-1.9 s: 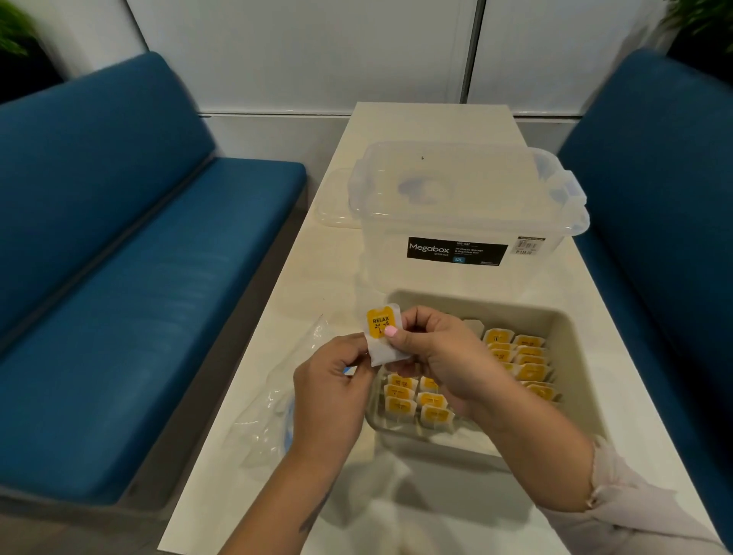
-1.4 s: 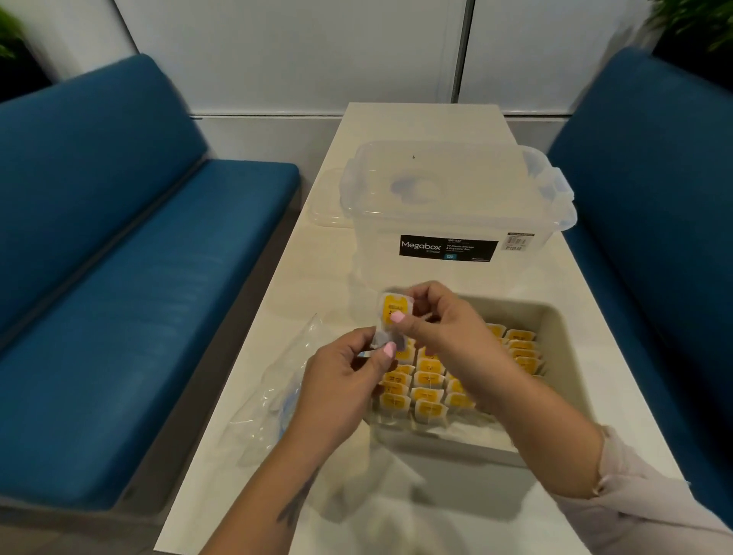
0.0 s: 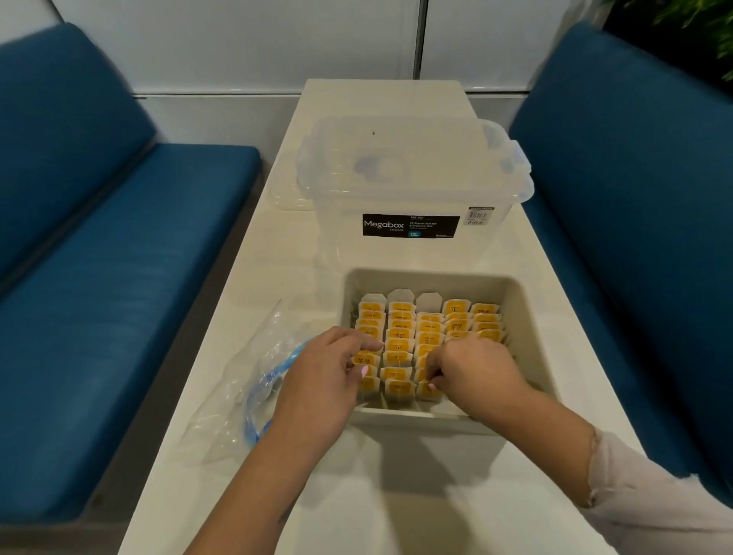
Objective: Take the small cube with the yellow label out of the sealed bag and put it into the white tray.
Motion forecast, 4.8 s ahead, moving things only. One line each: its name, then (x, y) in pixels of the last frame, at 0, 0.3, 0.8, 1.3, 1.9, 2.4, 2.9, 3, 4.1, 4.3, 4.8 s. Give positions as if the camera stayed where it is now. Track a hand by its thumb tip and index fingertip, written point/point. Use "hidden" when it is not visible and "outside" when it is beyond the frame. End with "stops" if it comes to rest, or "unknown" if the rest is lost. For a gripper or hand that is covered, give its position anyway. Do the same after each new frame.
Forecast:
clear zip bag with blue seal: (244, 391) (244, 391) (289, 368) (252, 352) (252, 358) (248, 351) (258, 392) (263, 394) (241, 385) stops
small white packet with yellow label: hidden hidden hidden (222, 381) hidden hidden (249, 365) (257, 365) (389, 336) (432, 343) (468, 387)
small white packet with yellow label: hidden hidden hidden (239, 367) hidden hidden (222, 351) (238, 338) (367, 312) (391, 326) (385, 316)
left hand: (365, 360)/(385, 339) (362, 360)/(382, 339) (289, 385)/(241, 338) (207, 355)/(228, 346) (196, 344)/(221, 332) (196, 345)/(217, 336) (221, 362)/(227, 338) (235, 369)/(227, 334) (370, 324)/(368, 307) (377, 324)/(385, 318) (366, 312)/(375, 302)
right hand: (431, 372)/(422, 370) (429, 375)/(421, 369) (385, 355)/(384, 345) (255, 401)/(236, 387) (228, 384)/(237, 371) (231, 390)/(231, 376) (233, 350)/(240, 348) (244, 340)/(258, 343) (395, 331)/(398, 327) (441, 335)/(443, 330) (469, 371)/(470, 370)

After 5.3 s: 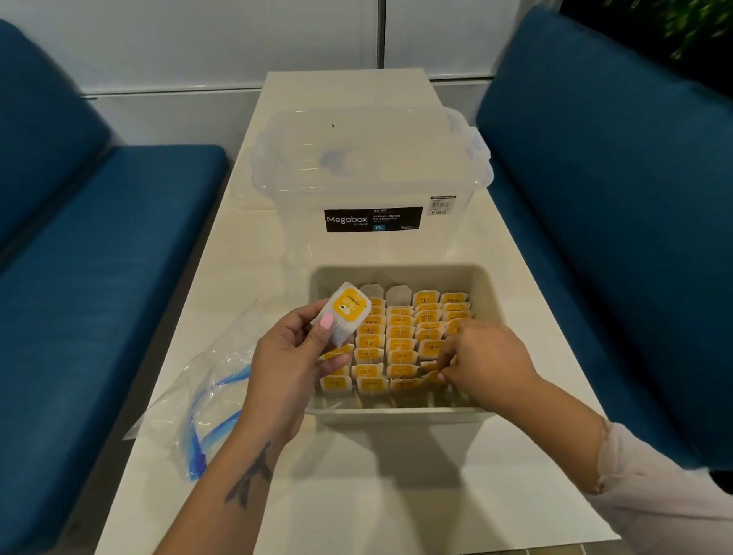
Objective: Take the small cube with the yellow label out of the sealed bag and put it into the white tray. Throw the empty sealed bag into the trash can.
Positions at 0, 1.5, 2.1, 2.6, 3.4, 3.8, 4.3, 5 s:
clear zip bag with blue seal: (203, 395) (203, 395) (203, 395) (203, 395) (236, 386) (120, 366) (124, 356) (101, 350)
small white packet with yellow label: (344, 311) (480, 376) (472, 379) stops
left hand: (328, 311)/(335, 297) (356, 326)/(362, 299) (362, 324)/(369, 299) (339, 323)/(350, 296) (198, 357)/(210, 337) (95, 337)/(175, 327) (103, 352)/(151, 328) (108, 349)/(104, 339)
right hand: (432, 360)/(431, 356) (479, 354)/(471, 349) (462, 366)/(464, 352) (467, 356)/(465, 342) (270, 359)/(277, 341) (119, 394)/(139, 333) (141, 350)/(221, 285) (192, 388)/(137, 359)

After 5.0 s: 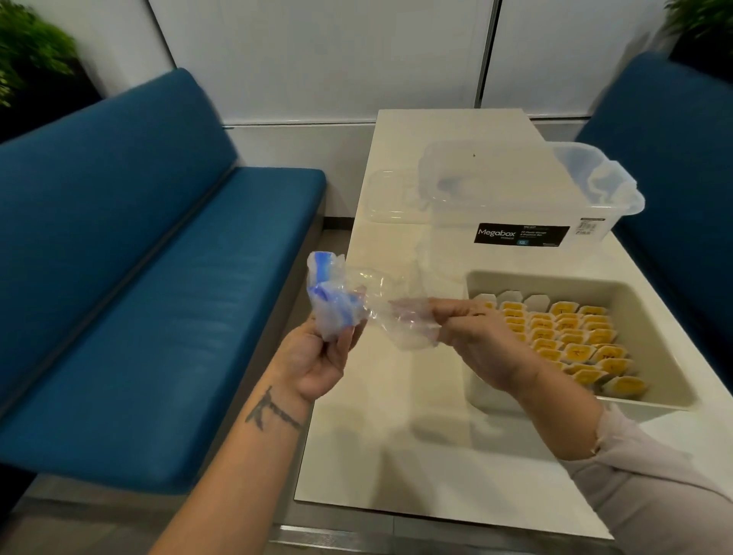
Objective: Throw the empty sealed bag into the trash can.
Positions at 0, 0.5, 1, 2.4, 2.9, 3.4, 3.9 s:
clear zip bag with blue seal: (366, 302) (386, 296) (397, 299) outside outside outside outside
left hand: (341, 309)/(356, 297) (359, 300)/(370, 296) (407, 332)/(396, 290) outside outside outside outside
right hand: (430, 339)/(394, 312) (420, 295)/(428, 289) (380, 299)/(393, 295) outside outside outside outside

